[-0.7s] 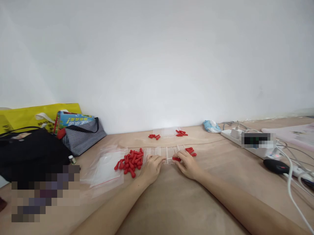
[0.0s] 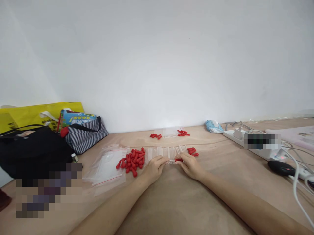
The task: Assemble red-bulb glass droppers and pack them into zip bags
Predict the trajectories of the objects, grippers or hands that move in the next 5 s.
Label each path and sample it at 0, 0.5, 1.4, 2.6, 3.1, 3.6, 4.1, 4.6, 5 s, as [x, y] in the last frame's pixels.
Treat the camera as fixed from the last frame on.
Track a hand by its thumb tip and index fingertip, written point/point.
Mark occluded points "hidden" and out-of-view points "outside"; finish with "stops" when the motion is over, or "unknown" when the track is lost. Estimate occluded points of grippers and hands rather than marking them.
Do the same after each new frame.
red rubber bulb: [179, 160] [178, 161] [177, 160] [180, 161] [181, 161] [180, 152] [191, 142] [199, 143] [194, 146]
glass dropper tube: [170, 161] [170, 162] [169, 161] [169, 162] [170, 163] [170, 159] [179, 149] [203, 155] [197, 156]
left hand: [166, 162]/[171, 161] [165, 164]/[171, 164] [166, 161]/[169, 162] [164, 162]/[164, 167] [164, 162]/[164, 167] [166, 161]/[165, 168] [166, 163]/[169, 164] [165, 163]/[167, 164] [165, 164]/[167, 166]
right hand: [177, 162]/[175, 162] [175, 164]/[176, 164] [174, 163]/[174, 162] [176, 164]/[176, 162] [178, 163]/[178, 164] [174, 157]/[173, 156] [186, 142]/[183, 146] [198, 144]/[198, 143] [194, 144]/[194, 145]

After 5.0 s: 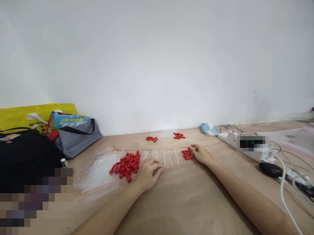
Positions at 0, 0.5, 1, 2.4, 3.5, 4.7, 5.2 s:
red rubber bulb: hidden [186, 157] [186, 156] [171, 167] [171, 172] [171, 173] [173, 165]
left hand: [161, 168]/[163, 171] [161, 167]/[161, 170] [179, 156]/[173, 153] [152, 171]/[158, 170] [155, 174]/[163, 170] [155, 177]/[165, 174] [159, 172]/[160, 175]
right hand: [190, 147]/[190, 148] [188, 157]/[189, 156] [188, 158]/[188, 158] [171, 170]/[168, 170] [169, 173]/[168, 176] [168, 177]/[167, 179] [168, 170]/[169, 166]

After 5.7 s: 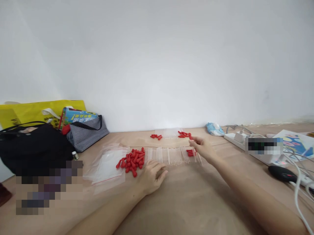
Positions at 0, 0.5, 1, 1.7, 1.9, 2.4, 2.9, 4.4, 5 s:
red rubber bulb: [190, 137] [194, 148] stops
glass dropper tube: [195, 149] hidden hidden [198, 158] stops
red rubber bulb: [191, 155] [191, 155] [191, 154] [174, 170] [175, 172] [169, 169] [166, 168] [161, 169] [161, 173]
glass dropper tube: hidden hidden hidden hidden hidden hidden [185, 156] [170, 168] [170, 171]
left hand: [166, 172]/[167, 170] [165, 172]/[167, 174] [162, 170]/[162, 173] [167, 175]/[166, 170] [174, 174]/[173, 169] [168, 170]/[169, 172] [167, 169]/[170, 168] [161, 168]/[163, 171] [164, 172]/[165, 176]
right hand: [188, 141]/[187, 140] [194, 149]/[194, 148] [190, 155]/[191, 155] [171, 170]/[173, 171] [185, 153]/[186, 156] [186, 155]/[188, 156] [185, 155]/[187, 157] [177, 169]/[171, 168] [177, 171]/[175, 173]

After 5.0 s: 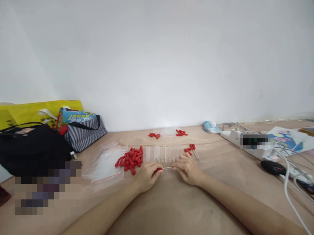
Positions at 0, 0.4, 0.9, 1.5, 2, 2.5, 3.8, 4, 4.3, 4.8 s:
red rubber bulb: [158, 170] [159, 171] [160, 168] [190, 146] [188, 144] [185, 144] stops
glass dropper tube: [168, 168] [167, 169] [167, 168] [196, 156] hidden hidden [191, 154] stops
red rubber bulb: [189, 153] [189, 153] [189, 153] [189, 153] [189, 153] [187, 153] [176, 163] [176, 163] [176, 159] [174, 163]
left hand: [162, 170]/[163, 173] [163, 171]/[164, 175] [163, 169]/[164, 171] [158, 167]/[160, 162] [161, 172]/[160, 175] [161, 171]/[161, 172] [168, 152]/[164, 152] [168, 152]/[164, 151] [165, 151]/[165, 152] [158, 167]/[162, 167]
right hand: [174, 168]/[172, 170] [172, 168]/[172, 173] [173, 168]/[174, 171] [192, 145]/[191, 149] [194, 151]/[193, 151] [190, 149]/[187, 149] [177, 166]/[174, 165] [176, 166]/[174, 164] [177, 163]/[174, 161] [174, 166]/[173, 165]

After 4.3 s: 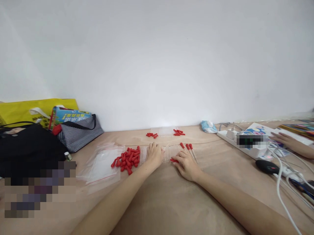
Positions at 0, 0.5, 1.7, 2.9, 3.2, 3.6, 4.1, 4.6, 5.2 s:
red rubber bulb: [174, 160] [171, 163] [170, 169] [170, 169] [170, 168] [173, 162] [175, 146] [189, 140] [185, 145]
glass dropper tube: hidden [161, 165] [162, 169] [163, 170] [162, 169] [163, 166] [167, 160] [193, 151] hidden
left hand: [163, 151]/[162, 152] [155, 167]/[159, 168] [156, 169]/[162, 171] [159, 171]/[162, 174] [159, 171]/[162, 172] [157, 168]/[158, 174] [162, 168]/[164, 173] [162, 174]/[163, 178] [162, 175]/[164, 178]
right hand: [174, 163]/[171, 161] [171, 166]/[170, 165] [170, 171]/[167, 172] [167, 173]/[167, 173] [167, 172]/[166, 172] [169, 167]/[170, 160] [170, 153]/[168, 156] [189, 145]/[189, 149] [184, 149]/[186, 150]

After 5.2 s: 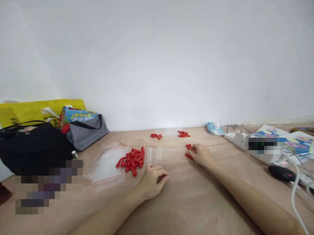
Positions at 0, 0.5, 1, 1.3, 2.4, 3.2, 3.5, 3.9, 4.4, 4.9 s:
red rubber bulb: [188, 156] [188, 155] [181, 157] [181, 157] [177, 166] [178, 170] [178, 173] [178, 171] [177, 169] [181, 171]
left hand: [167, 177]/[168, 181] [157, 162]/[157, 162] [158, 151]/[155, 155] [157, 152]/[155, 154] [161, 168]/[164, 170] [165, 172]/[170, 172] [166, 173]/[171, 175] [166, 173]/[172, 174] [167, 172]/[172, 173] [165, 173]/[166, 176]
right hand: [190, 151]/[191, 152] [187, 153]/[189, 155] [181, 161]/[176, 154] [182, 162]/[180, 159] [177, 169]/[174, 169] [175, 171]/[172, 173] [175, 175]/[172, 176] [174, 175]/[171, 175] [175, 172]/[172, 173] [176, 174]/[176, 177]

